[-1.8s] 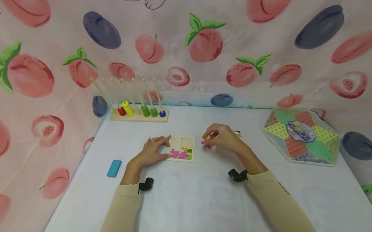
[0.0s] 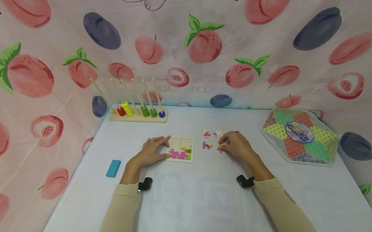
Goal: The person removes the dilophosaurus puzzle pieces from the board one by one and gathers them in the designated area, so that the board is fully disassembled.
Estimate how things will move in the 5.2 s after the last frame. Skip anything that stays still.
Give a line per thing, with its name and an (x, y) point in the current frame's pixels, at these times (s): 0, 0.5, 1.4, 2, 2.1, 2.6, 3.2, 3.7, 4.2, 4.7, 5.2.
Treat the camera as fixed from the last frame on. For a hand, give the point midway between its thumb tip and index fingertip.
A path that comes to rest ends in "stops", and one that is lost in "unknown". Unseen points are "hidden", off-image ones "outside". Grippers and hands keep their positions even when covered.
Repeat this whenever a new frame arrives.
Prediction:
yellow and green puzzle piece: (188, 150) (188, 150) (188, 150) (188, 150) (188, 150) (189, 150) (188, 150) (189, 149) (201, 146) (226, 143) (233, 147)
right hand: (221, 145) (220, 144) (186, 152) (186, 154) (186, 154) (186, 154) (186, 154) (185, 153) (202, 149) (228, 144) (235, 147)

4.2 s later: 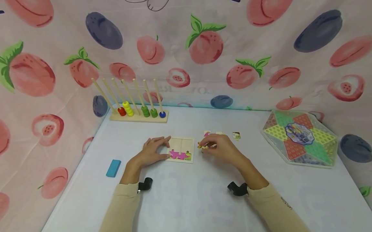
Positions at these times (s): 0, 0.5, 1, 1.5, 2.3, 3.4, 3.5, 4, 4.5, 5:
yellow and green puzzle piece: (202, 146) (227, 144) (234, 148) (237, 147) stops
right hand: (202, 149) (228, 145) (235, 148) (238, 148) (240, 148) (184, 151) (179, 153) (174, 154) stops

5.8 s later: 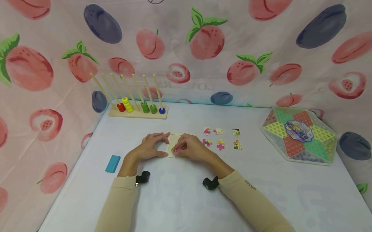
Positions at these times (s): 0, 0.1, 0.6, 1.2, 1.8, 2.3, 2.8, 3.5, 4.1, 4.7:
pink and lime corner puzzle piece: (175, 150) (176, 149) (188, 140) (210, 145) (206, 157) stops
right hand: (176, 152) (176, 151) (188, 141) (210, 145) (205, 157) (205, 157) (204, 157) (205, 157) (194, 149) (181, 150)

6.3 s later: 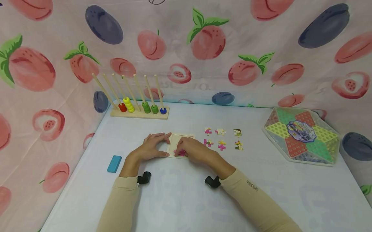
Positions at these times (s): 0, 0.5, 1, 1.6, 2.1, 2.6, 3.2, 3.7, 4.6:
mostly pink puzzle piece: (181, 153) (182, 153) (182, 152) (194, 144) (223, 138) (224, 152) (222, 157) stops
right hand: (179, 155) (181, 155) (182, 154) (192, 148) (219, 141) (224, 155) (221, 159) (221, 160) (216, 152)

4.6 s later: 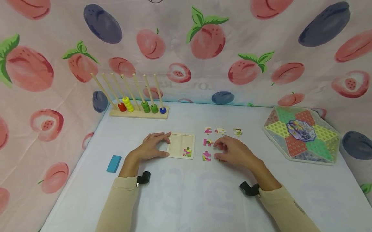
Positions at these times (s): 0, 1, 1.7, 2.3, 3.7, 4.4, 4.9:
green and pink corner puzzle piece: (188, 153) (188, 152) (188, 153) (188, 153) (229, 138) (242, 158) (240, 160)
right hand: (216, 152) (188, 152) (188, 154) (187, 155) (226, 140) (242, 157) (240, 160)

